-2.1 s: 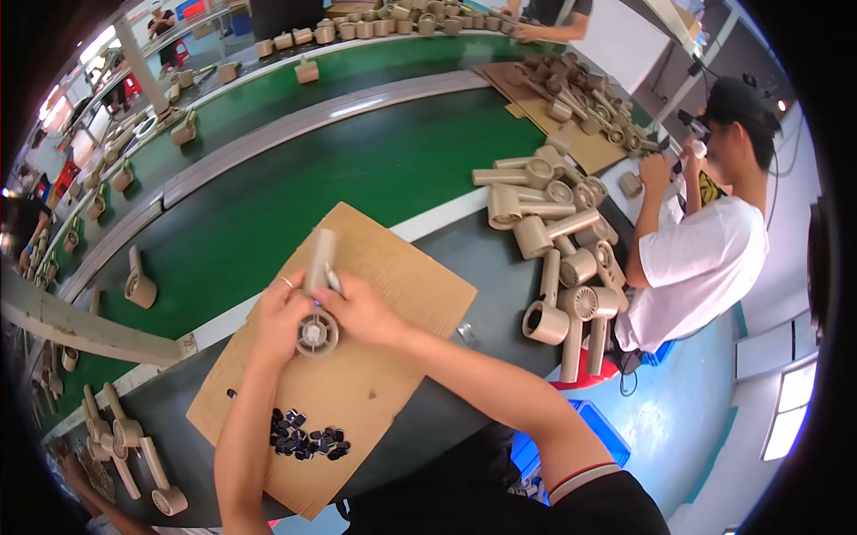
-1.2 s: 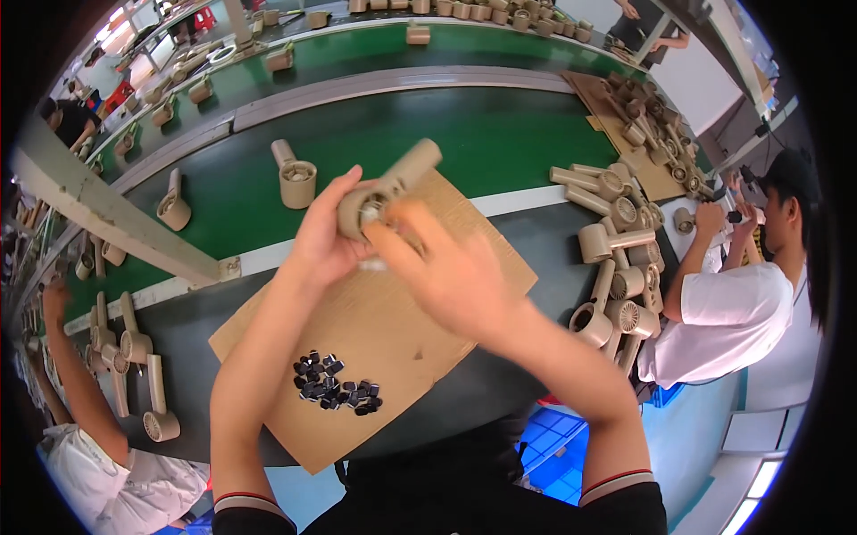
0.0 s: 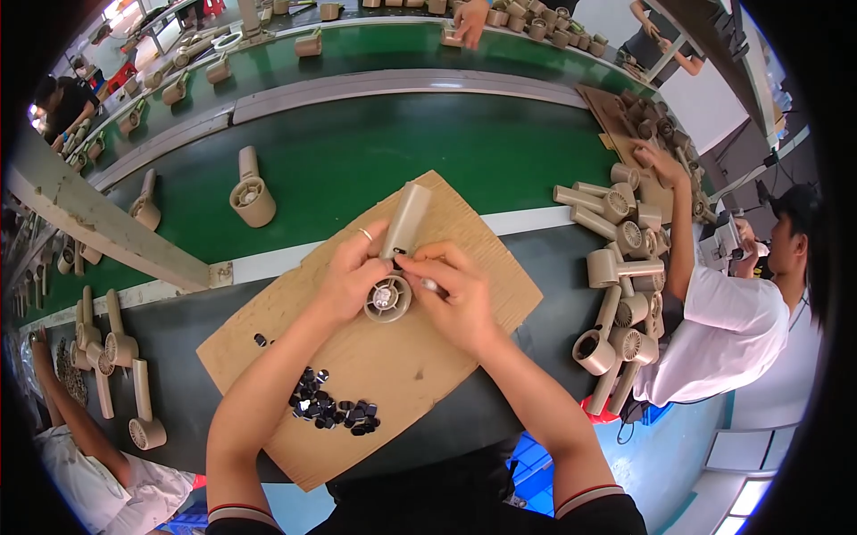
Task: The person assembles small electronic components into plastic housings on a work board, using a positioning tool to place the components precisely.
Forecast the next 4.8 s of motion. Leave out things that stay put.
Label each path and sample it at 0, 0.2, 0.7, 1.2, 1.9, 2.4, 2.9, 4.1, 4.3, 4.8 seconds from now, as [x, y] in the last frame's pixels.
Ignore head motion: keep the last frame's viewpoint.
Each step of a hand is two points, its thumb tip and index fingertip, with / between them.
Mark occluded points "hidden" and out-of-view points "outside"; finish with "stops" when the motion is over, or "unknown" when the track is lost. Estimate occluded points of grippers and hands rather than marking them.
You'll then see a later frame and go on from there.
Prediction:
beige fan housing: [396, 257] [395, 264] [405, 264] [425, 244] [212, 186] stops
beige fan housing: hidden [617, 168] [617, 168] [617, 168] [594, 147] [306, 193] [374, 249] [375, 262] stops
small metal positioning tool: [433, 285] [453, 264] [402, 277] [421, 228] [366, 315] [327, 377] [444, 261] [423, 268] [394, 273] [392, 275]
small black button: [396, 263] [391, 272] [392, 275] [394, 246] hidden hidden hidden hidden hidden hidden
small black button: hidden hidden hidden hidden hidden hidden [405, 249] [375, 270] stops
left hand: [386, 255]/[400, 225] [381, 271]/[399, 220] [382, 276]/[402, 226] [385, 244]/[390, 191] [374, 192]/[387, 182] [283, 155]/[318, 163] [366, 242]/[373, 201] [364, 269]/[378, 217] [370, 273]/[389, 221] [367, 272]/[384, 221]
right hand: [413, 275]/[406, 263] [420, 271]/[422, 266] [416, 291]/[423, 283] [398, 232]/[393, 229] [583, 150]/[591, 141] [343, 376]/[324, 365] [419, 261]/[415, 246] [408, 270]/[426, 278] [409, 282]/[414, 277] [410, 285]/[412, 277]

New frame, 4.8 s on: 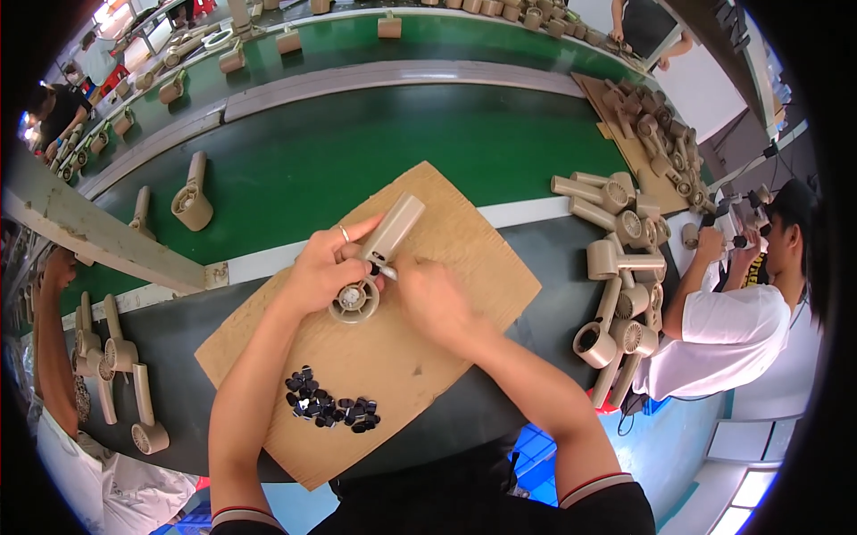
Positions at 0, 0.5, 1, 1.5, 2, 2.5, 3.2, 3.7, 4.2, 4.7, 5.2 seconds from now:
beige fan housing: [372, 262] [395, 256] [282, 156] [144, 206] stops
beige fan housing: [611, 221] [611, 221] [613, 222] [361, 172] [340, 212] [382, 251] [383, 258] [385, 262] [385, 234] [328, 149] [262, 152]
beige fan housing: hidden [590, 184] [590, 184] [590, 184] [590, 184] [590, 184] [590, 184] [590, 184] [590, 184] [562, 184] [310, 262]
small metal positioning tool: [388, 272] [388, 244] [390, 269] [391, 299] [379, 413] [446, 270] [438, 251] [397, 266] [405, 225] [495, 176] [477, 161]
small black button: hidden hidden hidden hidden hidden [402, 266] [385, 261] [384, 268] hidden hidden hidden
left hand: [362, 269]/[379, 217] [356, 263]/[371, 213] [255, 142]/[247, 121] [347, 138]/[387, 162] [327, 179]/[359, 194] [367, 232]/[388, 212] [375, 261]/[390, 213] [373, 270]/[398, 224] [370, 235]/[388, 192] [309, 149]/[297, 136] [311, 183]/[380, 218]
right hand: [407, 281]/[408, 272] [370, 256]/[375, 247] [615, 202]/[616, 190] [409, 288]/[387, 263] [379, 412]/[369, 397] [416, 273]/[413, 262] [412, 265]/[405, 257] [409, 275]/[415, 268] [381, 237]/[381, 223] [517, 190]/[509, 176] [445, 184]/[439, 164]

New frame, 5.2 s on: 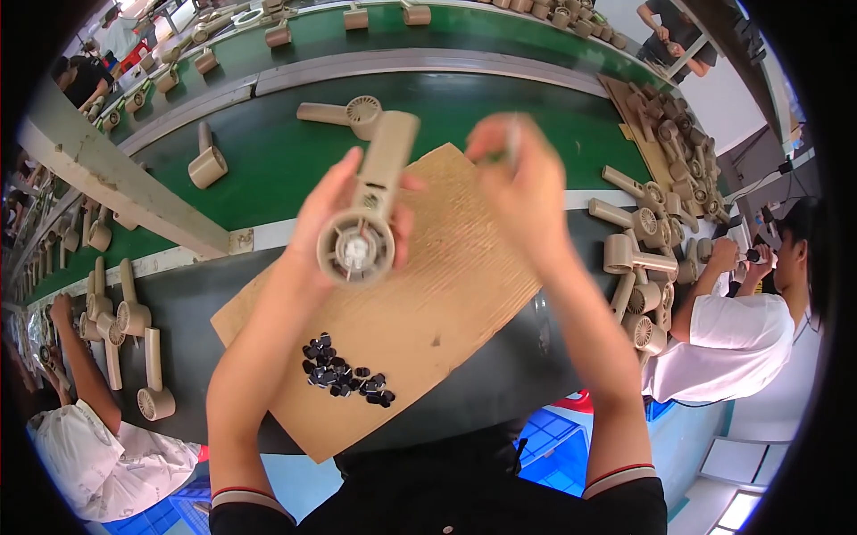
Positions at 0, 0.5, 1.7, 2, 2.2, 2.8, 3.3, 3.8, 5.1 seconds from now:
beige fan housing: [368, 207] [382, 192] [411, 218] [416, 224] [418, 231] [406, 229] [352, 116] [314, 103] [314, 103]
beige fan housing: hidden hidden hidden hidden hidden [661, 164] [661, 164] [634, 154] [358, 223]
small metal positioning tool: [513, 144] [399, 389] [448, 226] [421, 236] [418, 244] [427, 222] hidden hidden [416, 300]
left hand: [353, 150]/[418, 189] [351, 158]/[382, 168] [399, 230]/[416, 185] [401, 236]/[424, 198] [403, 241]/[430, 207] [386, 231]/[408, 206] [341, 108]/[348, 110] [357, 213]/[362, 198] [347, 174]/[383, 187]
right hand: [481, 163]/[477, 144] [415, 378]/[392, 367] [439, 228]/[453, 238] [433, 246]/[440, 241] [437, 256]/[441, 248] [406, 240]/[409, 229] [551, 161]/[549, 162] [626, 156]/[628, 149] [412, 306]/[412, 296]

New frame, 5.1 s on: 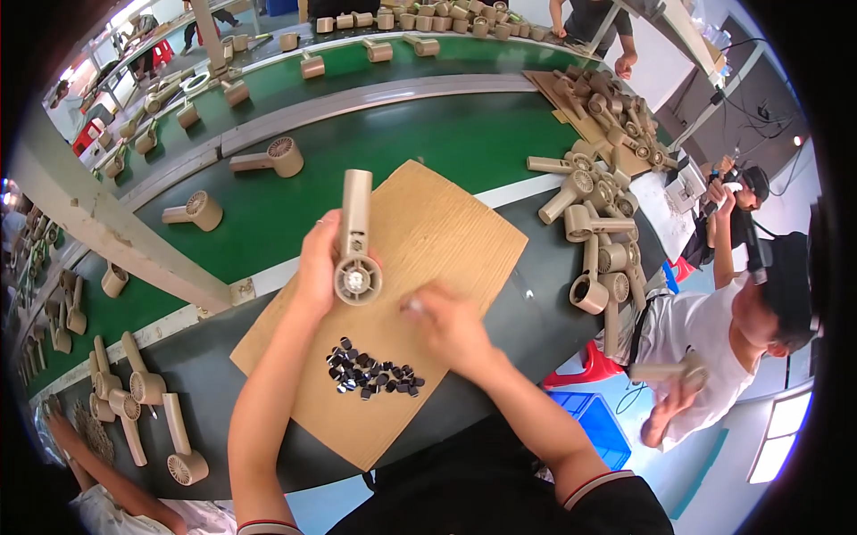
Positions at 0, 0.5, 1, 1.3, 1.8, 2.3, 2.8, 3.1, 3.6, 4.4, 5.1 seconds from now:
beige fan housing: [356, 245] [406, 232] [409, 240] [410, 239] [412, 243] [416, 220] [273, 187] stops
beige fan housing: hidden [539, 246] [539, 246] [539, 246] [539, 246] [539, 246] [534, 234] [421, 312] [365, 278] [384, 241] [402, 257]
small metal positioning tool: [414, 308] [421, 262] [406, 268] [398, 272] [398, 270] [409, 226] [537, 252] [471, 280] [404, 375] [438, 314] [434, 268]
small black button: hidden [390, 255] [387, 270] [389, 270] [393, 272] hidden hidden hidden hidden hidden hidden
small black button: hidden hidden hidden hidden hidden hidden hidden hidden hidden [427, 315] [401, 263]
left hand: [330, 211]/[361, 218] [373, 253]/[376, 226] [380, 271]/[386, 230] [383, 270]/[388, 229] [385, 270]/[392, 230] [374, 237]/[376, 200] [415, 226]/[417, 231] [403, 246]/[448, 274] [329, 246]/[371, 250] [364, 220]/[368, 205] [391, 262]/[395, 227]
right hand: [412, 314]/[410, 305] [399, 264]/[395, 254] [410, 274]/[420, 267] [415, 276]/[416, 265] [418, 280]/[421, 271] [394, 233]/[397, 236] [536, 265]/[543, 236] [466, 282]/[460, 256] [412, 374]/[405, 365] [439, 317]/[438, 309] [416, 268]/[411, 256]

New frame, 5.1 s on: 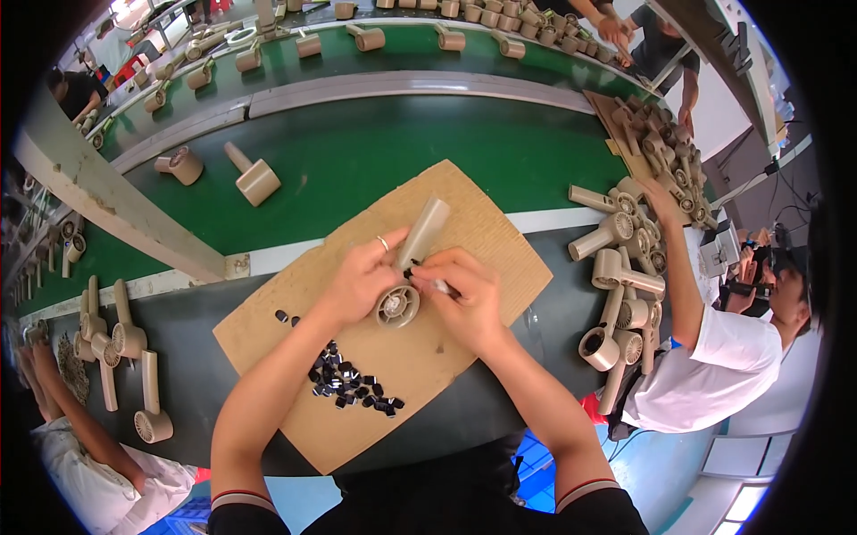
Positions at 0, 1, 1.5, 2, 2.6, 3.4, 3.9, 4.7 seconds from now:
beige fan housing: [410, 266] [412, 268] [412, 234] [198, 176] stops
beige fan housing: hidden [583, 241] [583, 241] [568, 191] [349, 196] [413, 252] [412, 261] [419, 263]
small metal positioning tool: [442, 286] [412, 275] [443, 237] [427, 312] [405, 405] [445, 270] [439, 270] [412, 280]
left hand: [397, 268]/[411, 230] [392, 275]/[415, 239] [389, 241]/[406, 207] [390, 127]/[408, 134] [323, 169]/[366, 179] [399, 241]/[417, 229] [398, 267]/[416, 219] [398, 271]/[419, 226]
right hand: [422, 281]/[419, 268] [426, 287]/[430, 277] [440, 256]/[446, 246] [570, 189]/[570, 170] [410, 408]/[405, 394] [424, 266]/[423, 255] [431, 278]/[438, 278] [428, 293]/[433, 282]

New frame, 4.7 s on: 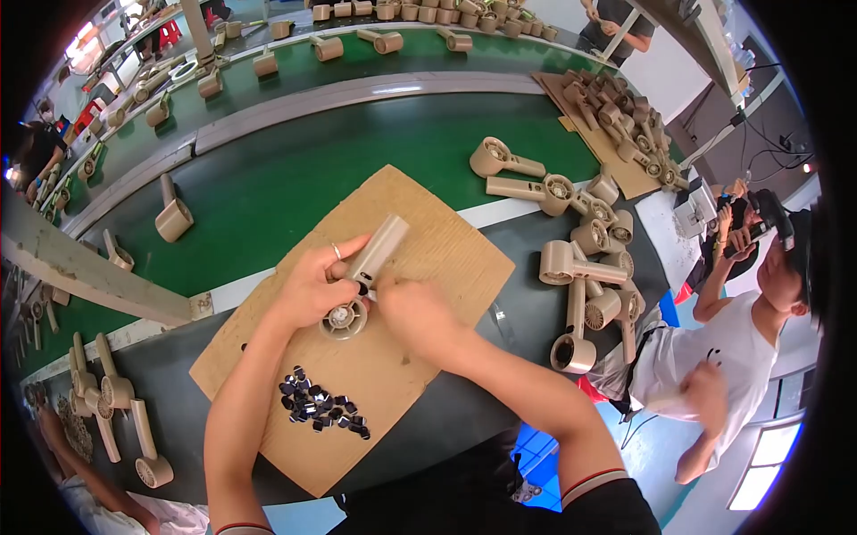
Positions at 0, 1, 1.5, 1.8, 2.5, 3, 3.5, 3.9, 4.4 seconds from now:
beige fan housing: [362, 281] [356, 278] [342, 265] [241, 192] [181, 216] stops
beige fan housing: hidden [491, 180] [491, 180] [488, 186] [292, 223] [335, 256] [348, 259] [352, 266] [351, 270]
small metal positioning tool: [371, 294] [365, 284] [353, 244] [348, 287] [343, 395] [394, 274] [374, 278] [370, 269] [361, 277]
left hand: [350, 289]/[367, 239] [347, 286]/[361, 231] [329, 266]/[327, 217] [234, 190]/[216, 165] [264, 210]/[308, 225] [313, 227]/[337, 232] [343, 263]/[355, 234] [342, 275]/[358, 236] [344, 279]/[362, 243]
right hand: [389, 305]/[392, 292] [382, 299]/[385, 291] [336, 255]/[348, 250] [452, 197]/[468, 174] [352, 398]/[346, 388] [376, 281]/[373, 266] [372, 280]/[356, 265] [384, 275]/[391, 270] [388, 284]/[389, 276]

